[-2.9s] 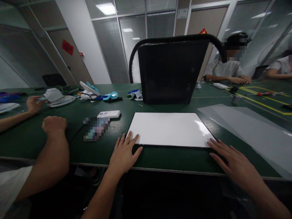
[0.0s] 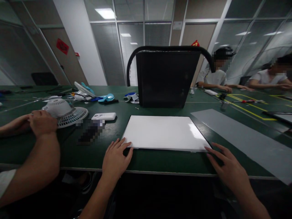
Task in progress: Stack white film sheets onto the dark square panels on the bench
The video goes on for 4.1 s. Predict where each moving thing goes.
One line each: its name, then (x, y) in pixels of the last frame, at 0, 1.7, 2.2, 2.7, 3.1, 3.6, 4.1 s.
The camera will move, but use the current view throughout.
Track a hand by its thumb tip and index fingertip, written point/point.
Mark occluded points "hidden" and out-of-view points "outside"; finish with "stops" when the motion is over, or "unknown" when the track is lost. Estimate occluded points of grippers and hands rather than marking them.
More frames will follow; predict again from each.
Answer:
translucent film sheet: (240, 139) (198, 129) (168, 131) (166, 135) (163, 133) stops
left hand: (130, 148)/(131, 144) (131, 148)/(132, 143) (131, 147)/(128, 137) (133, 150)/(133, 143) (133, 149)/(132, 147) (132, 149)/(131, 146) (130, 146)/(125, 138)
right hand: (209, 156)/(206, 148) (245, 160)/(244, 157) (213, 156)/(206, 151) (216, 157)/(210, 154) (209, 155)/(203, 150) (208, 155)/(202, 147) (210, 151)/(212, 145)

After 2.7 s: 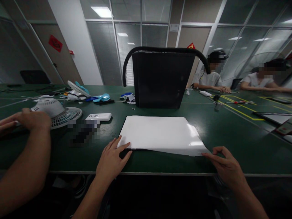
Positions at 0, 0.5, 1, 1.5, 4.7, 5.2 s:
black-framed rectangular panel: (159, 134) (159, 134) (159, 134) (159, 133) hidden (168, 147)
opaque white film sheet: hidden hidden hidden hidden (220, 132) (231, 135)
left hand: (128, 151)/(129, 144) (128, 150)/(127, 148) (128, 150)/(127, 147) (125, 147)/(120, 139) unknown
right hand: (210, 157)/(204, 154) (203, 154)/(198, 150) (202, 154)/(197, 147) (204, 151)/(206, 144) (206, 147)/(199, 139) (227, 146)/(218, 138)

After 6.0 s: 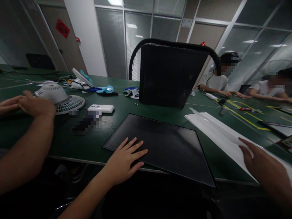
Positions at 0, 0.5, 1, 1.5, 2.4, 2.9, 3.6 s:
black-framed rectangular panel: (161, 145) (161, 136) stops
translucent film sheet: hidden (175, 136) (164, 135) stops
left hand: (143, 162)/(148, 151) (147, 154)/(149, 149) (147, 155)/(148, 148) (146, 154)/(145, 148) (146, 155)/(149, 148) (147, 155)/(149, 148) (147, 152)/(148, 139)
right hand: (241, 148)/(242, 140) (187, 152)/(179, 143) (191, 154)/(186, 146) (202, 157)/(198, 153) (203, 158)/(201, 152) unknown

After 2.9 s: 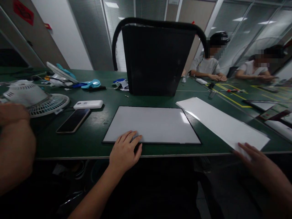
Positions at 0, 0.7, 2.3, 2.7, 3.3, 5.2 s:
translucent film sheet: hidden (185, 118) (153, 124) stops
left hand: (139, 144)/(142, 137) (140, 142)/(140, 129) (140, 144)/(143, 138) (140, 144)/(144, 138) (141, 144)/(144, 138) (146, 151)/(145, 137)

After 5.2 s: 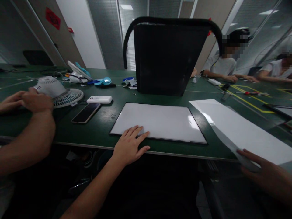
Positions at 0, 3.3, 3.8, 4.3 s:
translucent film sheet: (230, 140) (157, 102) stops
opaque white film sheet: (242, 129) (242, 129) (242, 129) (232, 128)
left hand: (149, 146)/(148, 134) (117, 164)/(128, 162) (132, 144)/(134, 124) (134, 134)/(135, 123)
right hand: (238, 164)/(239, 152) (214, 191)/(229, 180) (223, 134)/(242, 133) (224, 133)/(233, 131)

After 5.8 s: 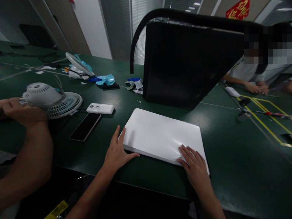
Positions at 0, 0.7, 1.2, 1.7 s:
left hand: (136, 152)/(124, 128) (138, 153)/(133, 141) (129, 141)/(123, 131) (120, 138)/(122, 134)
right hand: (180, 160)/(179, 148) (182, 160)/(180, 152) (194, 157)/(209, 153) unknown

